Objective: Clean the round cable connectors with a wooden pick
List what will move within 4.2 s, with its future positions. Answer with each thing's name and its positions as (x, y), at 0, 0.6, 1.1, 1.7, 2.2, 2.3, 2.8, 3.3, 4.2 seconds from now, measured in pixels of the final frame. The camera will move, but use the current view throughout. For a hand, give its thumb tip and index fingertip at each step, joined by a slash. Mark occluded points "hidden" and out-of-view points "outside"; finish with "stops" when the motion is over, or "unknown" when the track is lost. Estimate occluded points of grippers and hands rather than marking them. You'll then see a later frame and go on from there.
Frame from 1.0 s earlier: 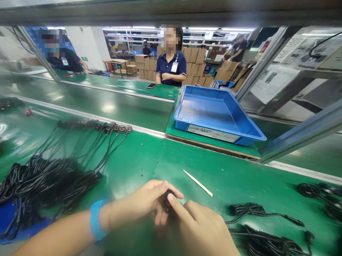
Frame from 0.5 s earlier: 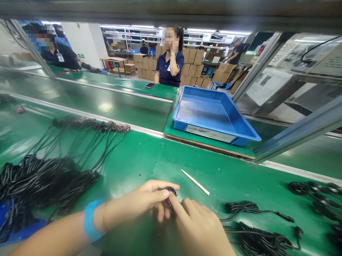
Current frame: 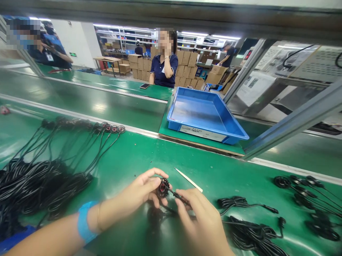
black cable with round connector: (163, 188) (165, 188) (165, 191) (164, 193) stops
left hand: (164, 178)/(167, 178) (166, 189)/(172, 178) (166, 191)/(173, 182) (170, 195)/(174, 188) (169, 194)/(175, 188) (168, 193)/(175, 185) (171, 200)/(175, 189) (170, 200)/(175, 189) (166, 196)/(175, 183)
right hand: (180, 202)/(176, 193) (183, 203)/(178, 195) (181, 208)/(178, 199) (179, 208)/(176, 204) (176, 207)/(175, 208) (175, 207)/(174, 208) (173, 208)/(171, 209) stops

